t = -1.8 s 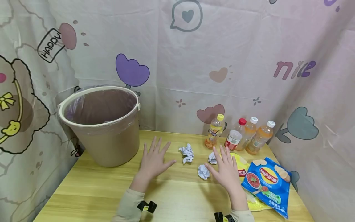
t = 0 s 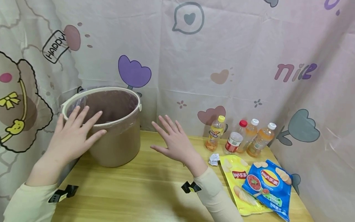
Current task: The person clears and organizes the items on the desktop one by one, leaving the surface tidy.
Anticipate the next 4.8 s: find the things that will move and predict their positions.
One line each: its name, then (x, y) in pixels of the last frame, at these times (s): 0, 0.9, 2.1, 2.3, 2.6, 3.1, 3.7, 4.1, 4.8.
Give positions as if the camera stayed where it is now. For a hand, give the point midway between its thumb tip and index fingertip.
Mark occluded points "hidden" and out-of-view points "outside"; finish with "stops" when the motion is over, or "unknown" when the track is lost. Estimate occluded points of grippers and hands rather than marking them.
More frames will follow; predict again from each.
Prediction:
brown plastic trash bin: (107, 127) (107, 127) (116, 129) (118, 130) (123, 131) (131, 132) (144, 132) (150, 132) (150, 132)
left hand: (97, 121) (76, 105) (86, 108) (89, 110) (96, 111) unknown

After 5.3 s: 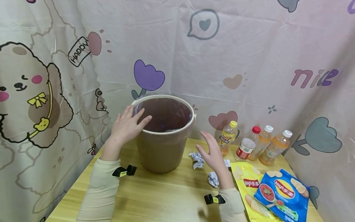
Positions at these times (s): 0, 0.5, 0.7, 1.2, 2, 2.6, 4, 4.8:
crumpled white paper ball: (198, 165) (198, 165) (198, 165) (198, 165) (198, 165) (200, 164) (204, 145) (207, 132)
right hand: (195, 140) (198, 153) (199, 155) (197, 163) (196, 166) (198, 166) (204, 146) (206, 133)

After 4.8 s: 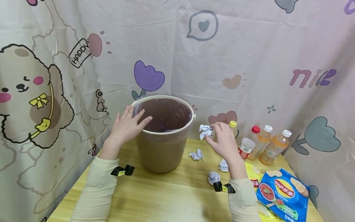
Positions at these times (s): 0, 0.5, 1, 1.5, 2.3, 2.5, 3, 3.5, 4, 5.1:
crumpled white paper ball: (206, 131) (204, 124) (196, 120) (187, 113) (174, 100) (171, 98) (166, 98) (164, 100) hidden hidden
right hand: (206, 133) (204, 125) (196, 121) (187, 113) (172, 99) (170, 98) (165, 97) (161, 98) (163, 97) (188, 111)

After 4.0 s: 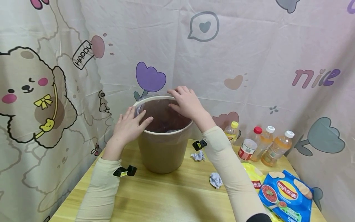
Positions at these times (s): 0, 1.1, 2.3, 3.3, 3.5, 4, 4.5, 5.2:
right hand: (164, 98) (189, 111) (212, 149) (213, 178) (212, 181) (212, 182) (212, 183) (209, 182)

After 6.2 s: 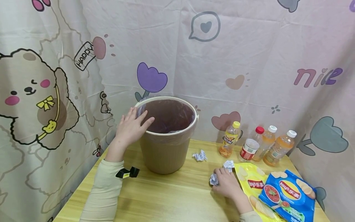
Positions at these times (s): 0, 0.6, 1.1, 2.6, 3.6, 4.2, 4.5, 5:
crumpled white paper ball: (214, 179) (213, 169) (214, 159) (206, 131) (188, 115) (179, 108) (175, 107) (173, 108)
right hand: (210, 182) (210, 171) (210, 160) (202, 130) (183, 114) (174, 106) (170, 106) (168, 107)

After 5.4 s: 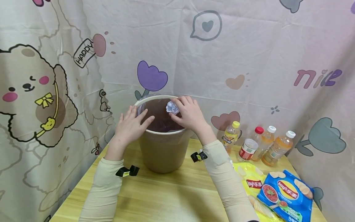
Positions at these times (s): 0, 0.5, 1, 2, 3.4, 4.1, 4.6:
right hand: (167, 107) (167, 107) (174, 108) (195, 120) (195, 151) (194, 154) (194, 156)

